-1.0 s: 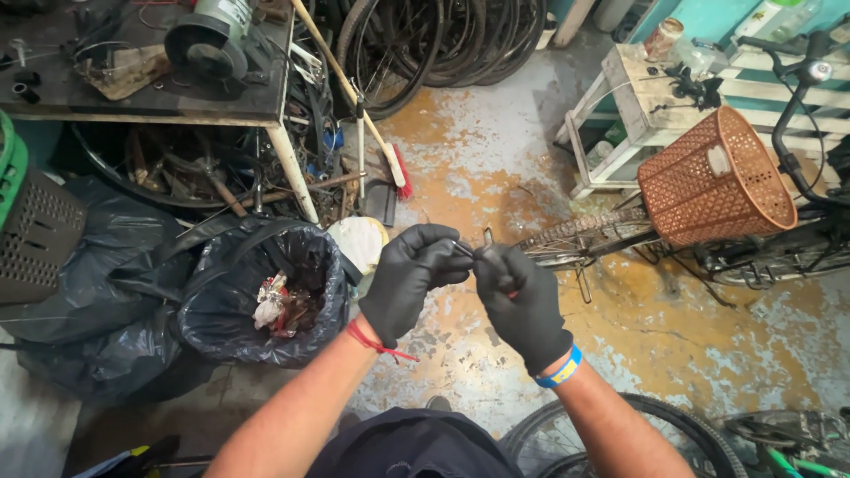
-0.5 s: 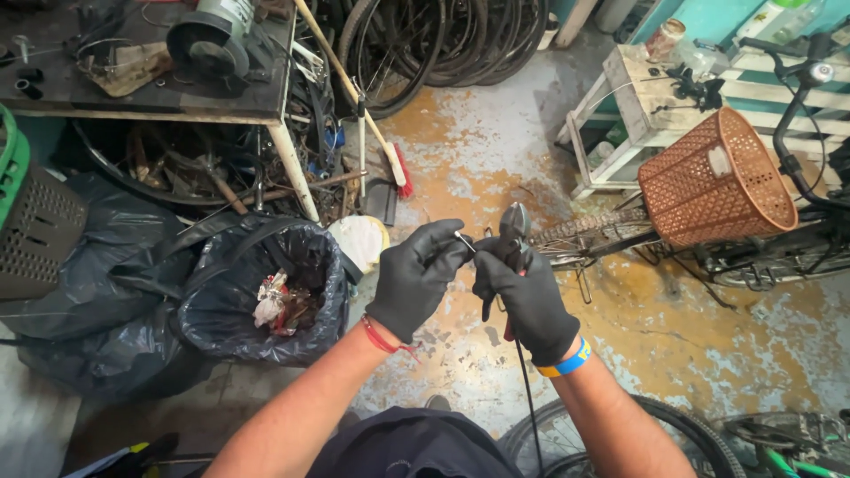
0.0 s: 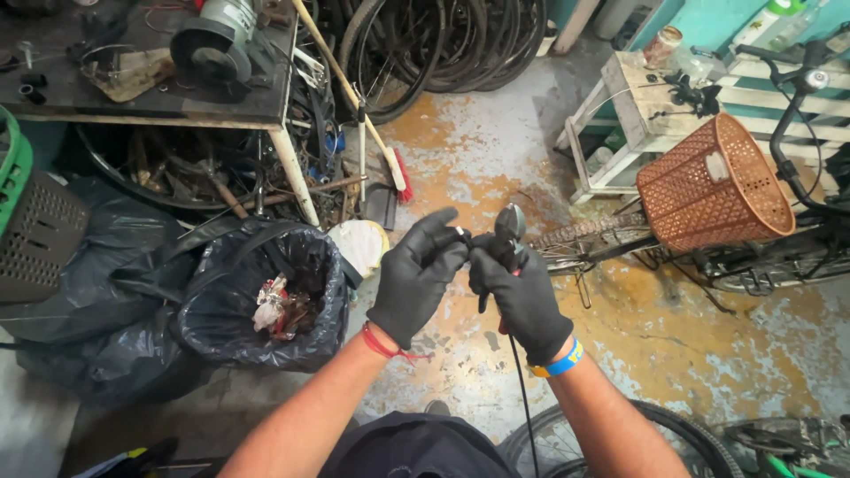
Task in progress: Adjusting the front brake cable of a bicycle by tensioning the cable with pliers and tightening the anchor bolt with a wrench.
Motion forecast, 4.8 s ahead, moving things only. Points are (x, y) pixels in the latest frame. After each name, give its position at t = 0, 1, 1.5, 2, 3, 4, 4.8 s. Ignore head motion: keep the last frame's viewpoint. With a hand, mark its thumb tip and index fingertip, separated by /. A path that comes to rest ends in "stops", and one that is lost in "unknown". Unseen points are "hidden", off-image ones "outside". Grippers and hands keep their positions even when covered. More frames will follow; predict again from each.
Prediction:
red-handled cutting pliers: (510, 247) (512, 273) (514, 269) (539, 289) (529, 288) stops
black brake cable housing with metal tip: (511, 339) (488, 324) (483, 323) (443, 291) (409, 332) stops
left hand: (460, 248)/(457, 215) (486, 232)/(484, 195) (503, 225)/(497, 184) (496, 227)/(508, 186) (483, 280)/(509, 258) stops
right hand: (470, 252)/(464, 254) (475, 273)/(469, 278) (478, 266)/(472, 279) (534, 249)/(522, 244) (527, 314)/(518, 285) (524, 313)/(522, 297) (525, 315)/(517, 276)

